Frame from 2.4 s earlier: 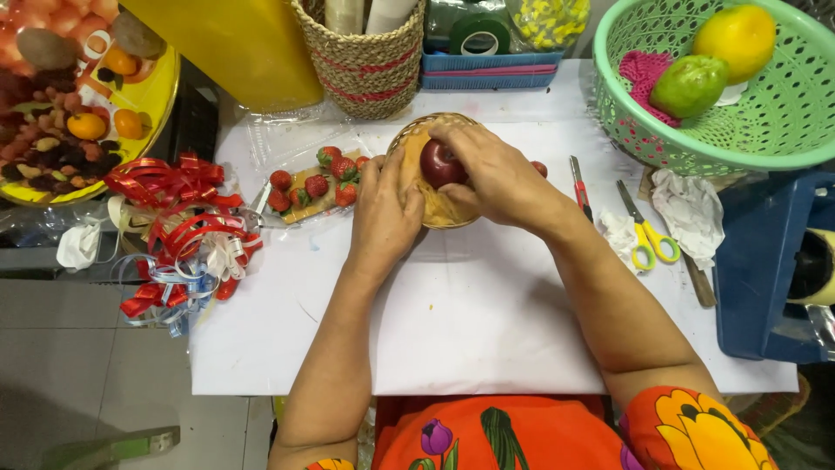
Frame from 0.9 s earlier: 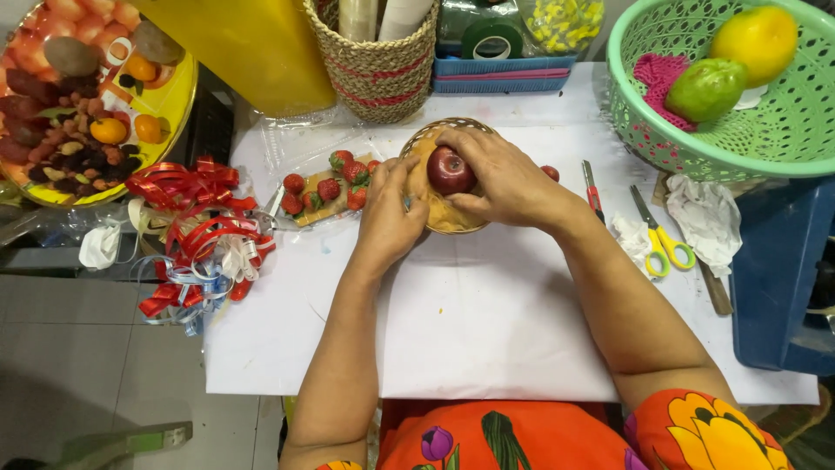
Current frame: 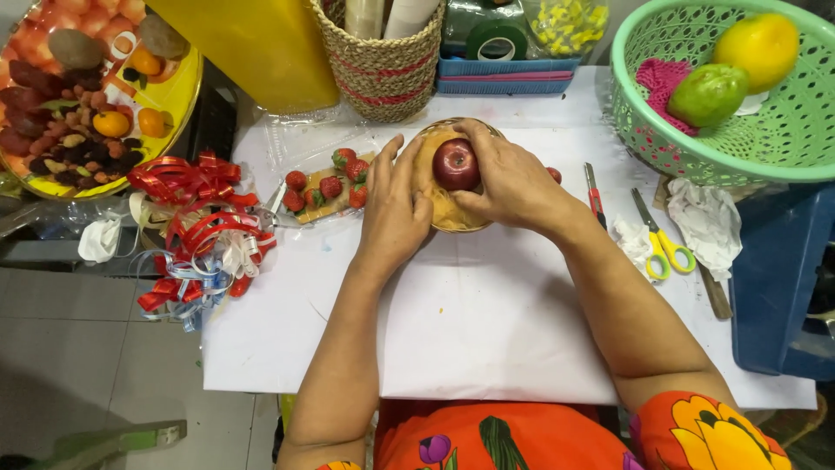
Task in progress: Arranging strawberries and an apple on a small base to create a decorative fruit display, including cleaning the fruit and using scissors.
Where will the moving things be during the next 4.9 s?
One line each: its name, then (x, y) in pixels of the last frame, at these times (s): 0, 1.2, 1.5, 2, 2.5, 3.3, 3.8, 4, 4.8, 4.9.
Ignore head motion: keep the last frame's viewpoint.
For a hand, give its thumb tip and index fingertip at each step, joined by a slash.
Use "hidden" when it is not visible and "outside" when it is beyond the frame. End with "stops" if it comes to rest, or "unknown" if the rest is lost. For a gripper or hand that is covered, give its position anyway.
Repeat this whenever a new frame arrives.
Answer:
left hand: (418, 199)/(418, 138) (466, 187)/(447, 133) (468, 190)/(440, 128) (460, 197)/(438, 136) (460, 189)/(437, 138) (459, 183)/(434, 137) (461, 185)/(435, 142) (462, 185)/(435, 142) (450, 179)/(435, 138) (429, 169)/(432, 134)
right hand: (454, 200)/(450, 126) (497, 158)/(481, 115) (487, 180)/(466, 124) (464, 192)/(446, 128) (464, 190)/(446, 134) (505, 144)/(487, 122) (480, 157)/(458, 132) (481, 156)/(456, 137) (517, 164)/(506, 138) (520, 172)/(511, 145)

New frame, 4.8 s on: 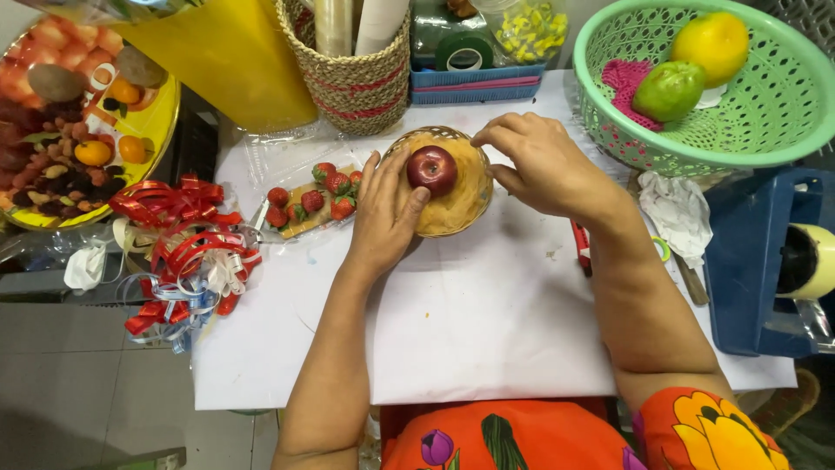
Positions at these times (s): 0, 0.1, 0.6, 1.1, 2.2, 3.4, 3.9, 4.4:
left hand: (425, 188)/(409, 149) (403, 179)/(405, 146) (383, 177)/(404, 155) (403, 182)/(405, 155) (447, 206)/(410, 152) (436, 211)/(411, 153) (438, 212)/(412, 142) (443, 204)/(413, 145)
right hand: (489, 170)/(477, 145) (493, 177)/(482, 152) (407, 260)/(399, 218) (471, 228)/(475, 216) (464, 188)/(458, 152) (430, 197)/(426, 140) (425, 202)/(418, 139) (524, 164)/(518, 126)

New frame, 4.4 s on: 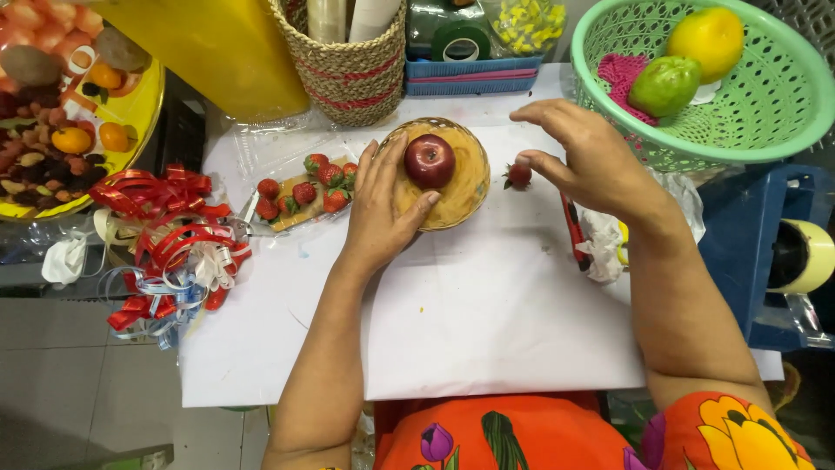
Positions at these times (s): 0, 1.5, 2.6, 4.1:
left hand: (437, 196)/(406, 136) (395, 199)/(382, 163) (391, 195)/(384, 178) (404, 197)/(394, 159)
right hand: (519, 156)/(514, 117) (434, 243)/(424, 215) (463, 237)/(469, 221) (451, 233)/(439, 204)

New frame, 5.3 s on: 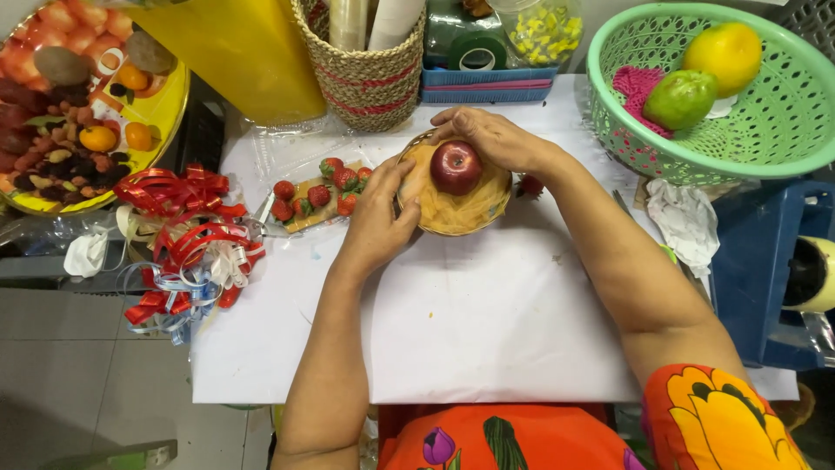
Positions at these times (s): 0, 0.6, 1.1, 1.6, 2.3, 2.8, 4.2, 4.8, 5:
left hand: (415, 201)/(414, 160) (417, 203)/(415, 158) (412, 191)/(415, 157) (414, 188)/(408, 153) (413, 186)/(408, 140) (413, 183)/(419, 148) (419, 178)/(423, 139) stops
right hand: (454, 111)/(431, 141) (439, 97)/(419, 135) (433, 244)/(425, 210) (481, 234)/(478, 209) (485, 179)/(482, 150) (406, 172)/(425, 166) (533, 189)/(533, 156) (536, 187)/(536, 166) (542, 183)/(543, 163)

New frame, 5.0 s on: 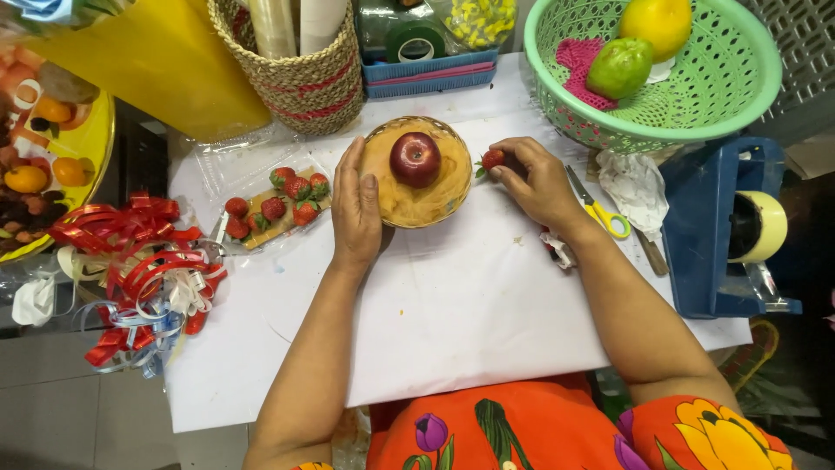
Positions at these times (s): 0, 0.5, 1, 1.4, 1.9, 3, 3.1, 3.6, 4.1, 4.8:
red strawberry: (493, 159) (508, 137) (451, 144) (450, 152) stops
right hand: (493, 170)/(491, 149) (511, 146)/(508, 124) (454, 153)/(449, 130) (452, 161)/(447, 137) (450, 159)/(444, 137) (457, 160)/(448, 126) (458, 159)/(449, 126) (450, 163)/(442, 132) (478, 144)/(471, 109) (515, 142)/(507, 107)

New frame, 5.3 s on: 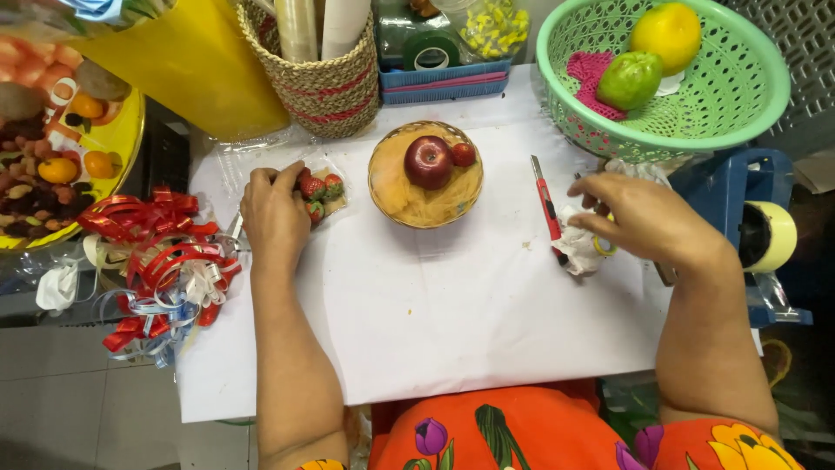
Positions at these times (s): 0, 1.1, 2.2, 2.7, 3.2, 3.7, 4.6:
red strawberry: (301, 176) (347, 167) hidden (366, 174) (387, 177) stops
small crumpled white tissue: (578, 243) (473, 183) (412, 200) (568, 115) (608, 106) (601, 104) (573, 119)
left hand: (289, 196)/(300, 163) (343, 178)/(342, 148) (414, 213)/(397, 148) (370, 185)/(366, 157) (387, 187)/(386, 167) (388, 186)/(389, 170) (382, 182)/(379, 174)
right hand: (574, 220)/(574, 199) (473, 196)/(469, 169) (430, 200)/(410, 191) (559, 128)/(555, 97) (589, 109)/(589, 88) (594, 117)/(583, 89) (564, 123)/(562, 98)

